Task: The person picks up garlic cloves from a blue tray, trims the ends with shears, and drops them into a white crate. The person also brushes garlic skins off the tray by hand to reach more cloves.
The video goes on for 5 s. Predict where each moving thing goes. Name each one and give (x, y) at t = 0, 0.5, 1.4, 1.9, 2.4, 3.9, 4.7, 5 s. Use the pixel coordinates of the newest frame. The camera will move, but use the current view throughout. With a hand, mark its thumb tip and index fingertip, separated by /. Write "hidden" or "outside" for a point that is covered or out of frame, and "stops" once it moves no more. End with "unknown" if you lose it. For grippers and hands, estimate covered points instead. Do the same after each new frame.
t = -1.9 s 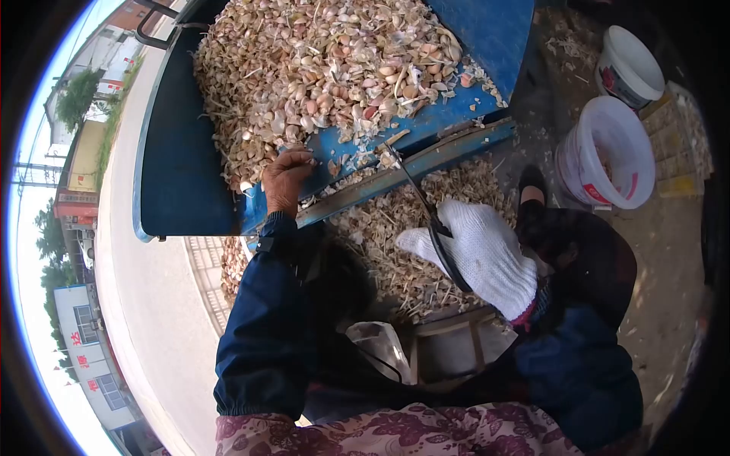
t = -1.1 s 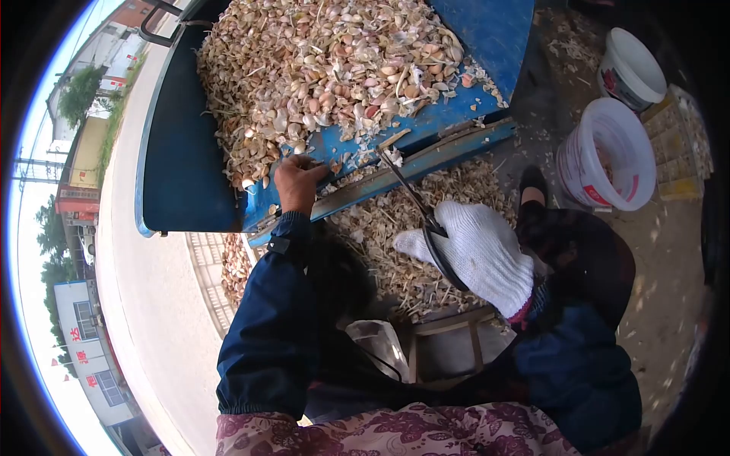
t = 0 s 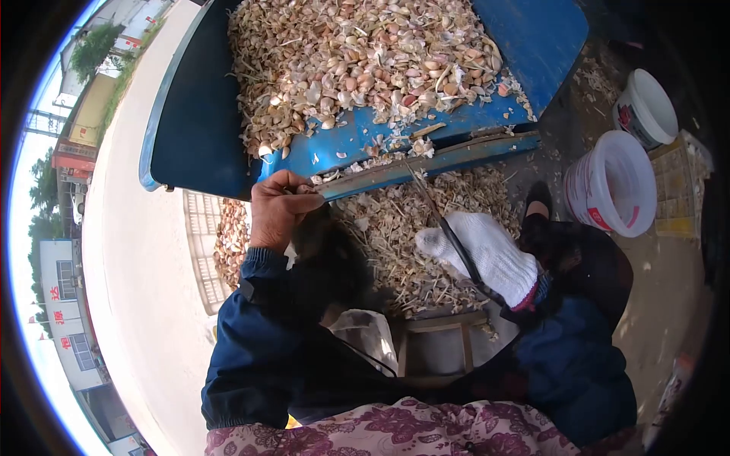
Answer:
black-handled metal shears: (443, 222) (446, 214) (459, 212) (436, 215) (444, 210) (447, 204) (455, 204) (440, 198)
garlic clove: hidden hidden hidden (387, 157) (406, 171) hidden hidden hidden
garlic clove: hidden hidden hidden hidden hidden hidden (359, 129) (394, 153)
left hand: (320, 198)/(311, 190) (312, 130)/(307, 115) (376, 119)/(373, 110) (379, 150)/(385, 144) (398, 170)/(405, 158) (332, 116)/(330, 121) (361, 132)/(357, 124) (399, 162)/(396, 150)
right hand: (417, 243)/(455, 259) (427, 238)/(466, 239) (440, 236)/(480, 237) (418, 251)/(462, 242) (430, 235)/(468, 231) (428, 209)/(444, 244) (433, 211)/(455, 244) (424, 228)/(465, 228)

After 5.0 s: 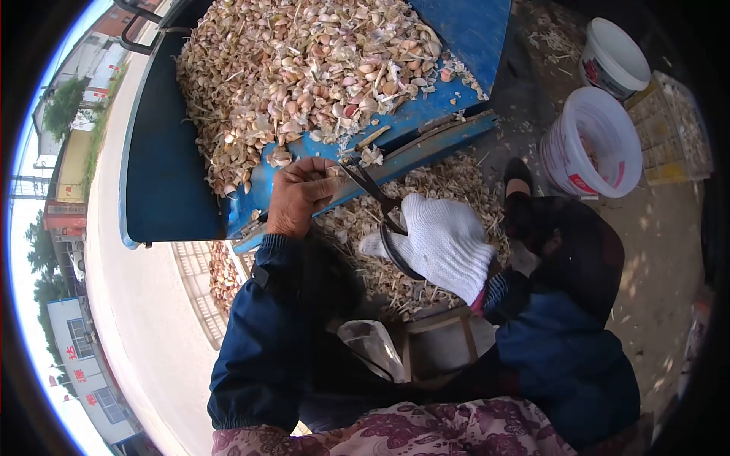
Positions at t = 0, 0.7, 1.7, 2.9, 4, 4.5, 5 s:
black-handled metal shears: (387, 209) (398, 222) (380, 232) (417, 225) (390, 219) (408, 233) (407, 217)
garlic clove: (334, 172) (347, 185) (346, 188) hidden hidden hidden hidden
garlic clove: hidden hidden hidden (307, 156) (328, 179) (335, 189) hidden
left hand: (340, 180)/(336, 169) (356, 199)/(354, 183) (345, 199)/(358, 191) (310, 138)/(311, 139) (343, 190)/(341, 175) (356, 199)/(352, 187) (206, 256)/(192, 253)
right hand: (373, 244)/(421, 233) (384, 251)/(429, 235) (358, 247)/(379, 272) (395, 243)/(425, 266) (374, 264)/(423, 237) (379, 250)/(410, 271) (383, 237)/(426, 242)

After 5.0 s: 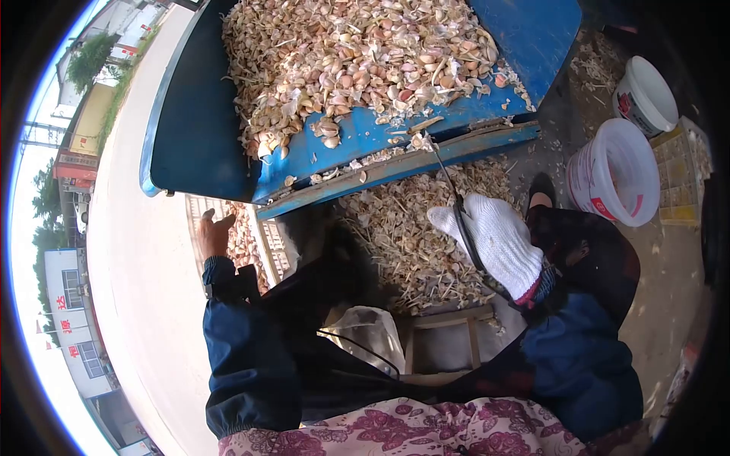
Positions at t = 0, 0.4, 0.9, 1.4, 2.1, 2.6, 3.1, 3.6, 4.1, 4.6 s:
black-handled metal shears: (457, 203) (461, 205) (463, 209) (430, 208) (443, 224) (451, 215) (444, 211) (432, 207) (444, 213) (437, 217)
garlic clove: hidden hidden (330, 152) (375, 166) (409, 206) hidden hidden hidden hidden hidden
garlic clove: hidden hidden hidden hidden hidden hidden (342, 144) (393, 174) (401, 184) (399, 185)
left hand: (227, 216)/(212, 212) (339, 150)/(336, 138) (331, 162)/(328, 150) (376, 178)/(375, 167) (408, 216)/(406, 210) (329, 125)/(328, 120) (346, 148)/(340, 148) (401, 183)/(400, 170) (407, 197)/(403, 181) (407, 194)/(402, 177)
right hand: (433, 218)/(469, 231) (442, 224)/(476, 231) (445, 229)/(478, 234) (409, 247)/(454, 235) (425, 246)/(449, 260) (433, 230)/(455, 249) (426, 236)/(464, 239) (418, 244)/(461, 226) (423, 241)/(457, 240) (423, 260)/(466, 229)

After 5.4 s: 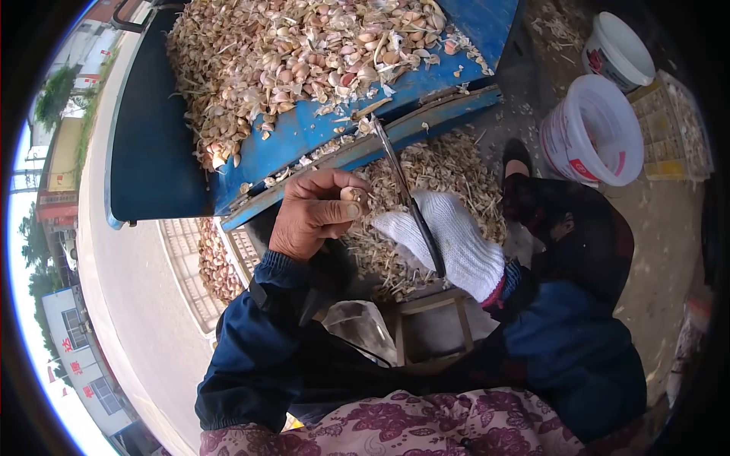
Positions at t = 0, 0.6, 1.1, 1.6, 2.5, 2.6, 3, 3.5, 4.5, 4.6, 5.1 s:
black-handled metal shears: (411, 203) (385, 182) (404, 187) (411, 189) (376, 188) (379, 189) (404, 178) (413, 190) (374, 182) (373, 180) (393, 183)
garlic clove: hidden hidden hidden hidden (323, 162) (326, 163) (309, 152) hidden hidden hidden hidden
garlic clove: hidden hidden hidden hidden hidden hidden hidden (285, 109) (322, 138) (326, 138) (356, 145)
left hand: (361, 206)/(362, 187) (341, 189)/(354, 185) (257, 146)/(261, 147) (274, 132)/(271, 124) (326, 161)/(325, 150) (330, 163)/(327, 151) (303, 144)/(305, 137) (277, 107)/(280, 102) (307, 131)/(308, 132) (309, 129)/(312, 132) (333, 140)/(331, 145)
right hand: (380, 231)/(404, 234) (359, 217)/(377, 226) (391, 223)/(417, 217) (397, 224)/(422, 216) (362, 232)/(414, 209) (364, 231)/(418, 210) (388, 181)/(404, 236) (392, 209)/(426, 231) (375, 224)/(408, 192) (373, 223)/(410, 191) (393, 211)/(419, 192)

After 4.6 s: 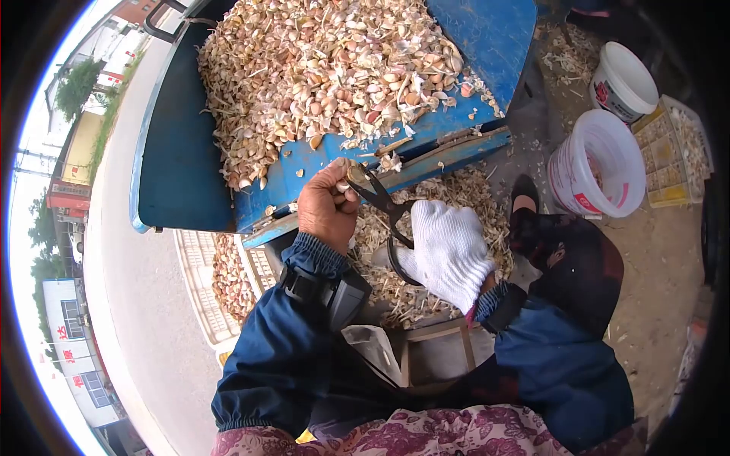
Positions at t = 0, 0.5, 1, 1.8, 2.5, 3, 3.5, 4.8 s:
black-handled metal shears: (394, 213) (411, 216) (417, 217) (414, 233) (447, 195) (438, 196) (389, 224) (421, 215)
garlic clove: (354, 172) (380, 180) (382, 188) hidden hidden hidden hidden hidden
left hand: (339, 163)/(341, 166) (360, 174)/(358, 180) (367, 179)/(375, 175) (223, 406)/(223, 401) (290, 145)/(289, 146) (313, 152)/(316, 150) (323, 178)/(321, 176) (316, 133)/(319, 135)
right hand: (391, 252)/(426, 224) (410, 242)/(433, 226) (401, 232)/(417, 259) (396, 240)/(423, 260) (424, 214)/(443, 232) (414, 215)/(444, 236) (370, 257)/(417, 241) (403, 226)/(426, 267)

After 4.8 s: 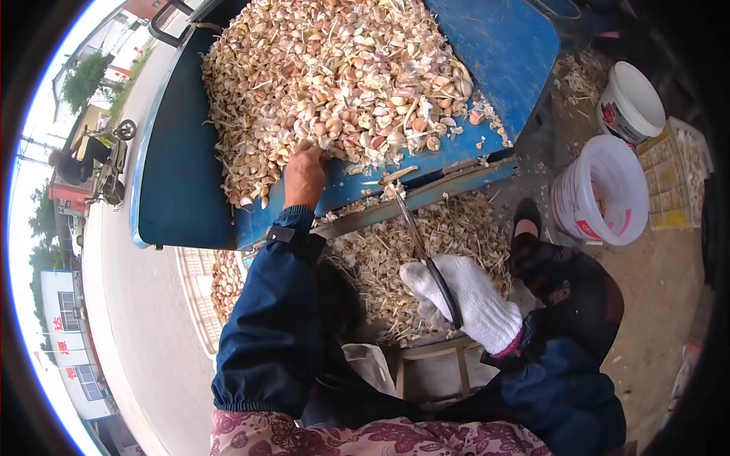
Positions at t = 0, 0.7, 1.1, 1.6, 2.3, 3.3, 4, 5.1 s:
black-handled metal shears: (423, 255) (386, 244) (400, 276) (411, 253) (460, 249) (485, 239) (447, 244) (457, 234)
garlic clove: hidden (346, 209) (360, 221) (332, 202) hidden hidden hidden hidden
left hand: (319, 156)/(322, 158) (349, 212)/(351, 200) (360, 220)/(359, 214) (310, 194)/(317, 194) (374, 275)/(373, 271) (398, 277)/(392, 278) (397, 316)/(418, 294) (286, 205)/(290, 201)
right hand: (405, 267)/(425, 306) (369, 283)/(415, 267) (374, 287)/(409, 295) (398, 260)/(414, 288) (436, 268)/(439, 281) (459, 270)/(466, 280) (418, 264)/(432, 280) (430, 262)/(469, 258)

